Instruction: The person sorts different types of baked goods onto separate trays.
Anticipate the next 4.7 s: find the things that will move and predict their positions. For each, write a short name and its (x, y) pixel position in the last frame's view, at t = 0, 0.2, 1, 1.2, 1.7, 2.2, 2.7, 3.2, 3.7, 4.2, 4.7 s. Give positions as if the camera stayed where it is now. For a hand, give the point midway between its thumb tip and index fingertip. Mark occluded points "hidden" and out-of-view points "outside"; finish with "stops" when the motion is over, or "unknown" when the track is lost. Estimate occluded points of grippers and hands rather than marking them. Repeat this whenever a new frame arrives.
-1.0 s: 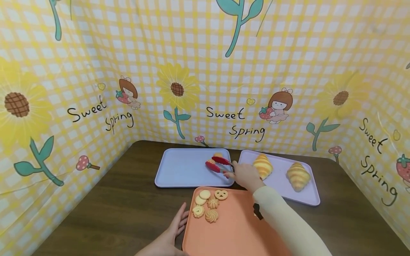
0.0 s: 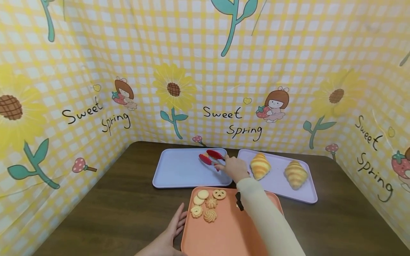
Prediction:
red-tipped metal tongs: (215, 161) (215, 160) (219, 165) (223, 170) (229, 186) (230, 209) (232, 219) (234, 222) (234, 222) (234, 215) (228, 197)
round golden swirl cookie: (210, 215) (210, 215) (210, 215) (210, 215) (210, 215) (210, 215) (210, 215) (208, 216) (207, 216) (207, 210) (203, 190)
right hand: (213, 162) (213, 162) (219, 168) (220, 172) (230, 193) (232, 215) (234, 223) (237, 227) (237, 227) (237, 221) (230, 203)

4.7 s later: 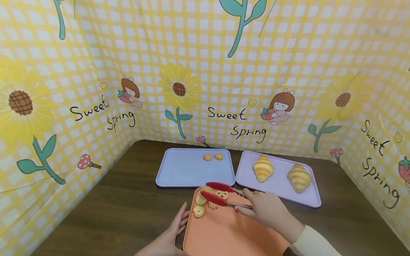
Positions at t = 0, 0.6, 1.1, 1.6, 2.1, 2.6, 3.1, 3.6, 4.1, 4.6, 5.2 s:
red-tipped metal tongs: (232, 198) (218, 187) (214, 176) (212, 167) (208, 165) (208, 164) (208, 165) (214, 170) (220, 182) (228, 201) (236, 207)
round golden swirl cookie: (207, 190) (198, 182) (196, 172) (199, 162) (197, 160) stops
right hand: (233, 203) (221, 191) (214, 180) (212, 170) (207, 166) (206, 165) (207, 165) (214, 173) (221, 187) (230, 203) (238, 212)

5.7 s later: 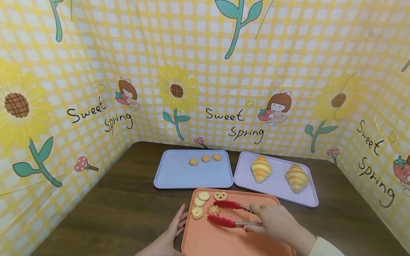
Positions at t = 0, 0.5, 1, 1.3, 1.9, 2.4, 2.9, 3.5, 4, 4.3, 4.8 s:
red-tipped metal tongs: (238, 215) (238, 216) (237, 213) (237, 208) (232, 192) (222, 180) (214, 176) (203, 173) (198, 170) stops
ridged star-shaped cookie: (213, 210) (212, 210) (212, 208) (212, 202) (206, 184) (200, 173) (195, 172) (186, 169) (184, 165) stops
right hand: (242, 221) (242, 221) (240, 218) (241, 214) (235, 198) (225, 185) (216, 181) (204, 177) (197, 173) stops

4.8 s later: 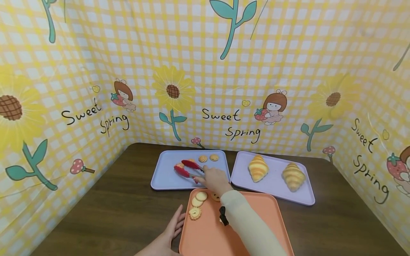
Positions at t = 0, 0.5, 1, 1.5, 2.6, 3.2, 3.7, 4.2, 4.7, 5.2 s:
red-tipped metal tongs: (193, 171) (193, 171) (202, 174) (211, 183) (241, 202) (242, 205) (237, 205) (237, 204) (236, 203) (236, 193)
smiley face cookie: (216, 197) (216, 197) (216, 197) (216, 197) (216, 197) (216, 198) (215, 198) (217, 198) (216, 196) (215, 186)
right hand: (192, 175) (192, 175) (202, 179) (213, 189) (241, 206) (244, 212) (238, 208) (239, 211) (238, 208) (238, 200)

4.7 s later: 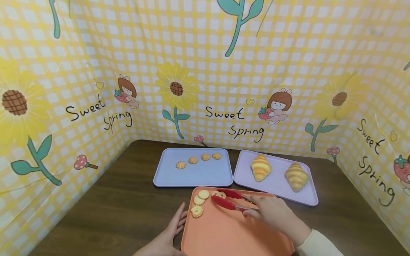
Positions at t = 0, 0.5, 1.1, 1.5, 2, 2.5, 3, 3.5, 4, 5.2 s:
red-tipped metal tongs: (239, 202) (238, 192) (233, 175) (234, 171) (233, 169) (232, 169) (232, 171) (230, 184) (228, 205) (221, 215)
smiley face cookie: (219, 195) (218, 184) (218, 169) (220, 164) stops
right hand: (240, 207) (241, 199) (236, 182) (235, 176) (231, 173) (231, 173) (232, 177) (232, 191) (230, 210) (222, 220)

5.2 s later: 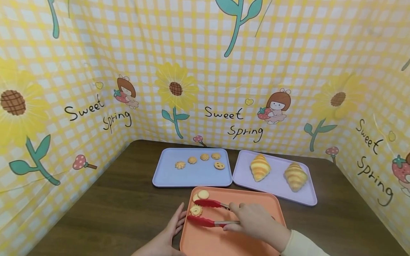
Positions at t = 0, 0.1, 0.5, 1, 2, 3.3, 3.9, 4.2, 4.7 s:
red-tipped metal tongs: (220, 215) (220, 215) (219, 216) (219, 214) (218, 191) (218, 169) (219, 169) (219, 169) (222, 176)
pale scalloped flower cookie: (196, 210) (196, 210) (196, 212) (196, 210) (197, 186) (205, 164) (206, 165) stops
right hand: (221, 220) (221, 221) (221, 222) (221, 220) (220, 198) (218, 174) (219, 175) (219, 175) (224, 182)

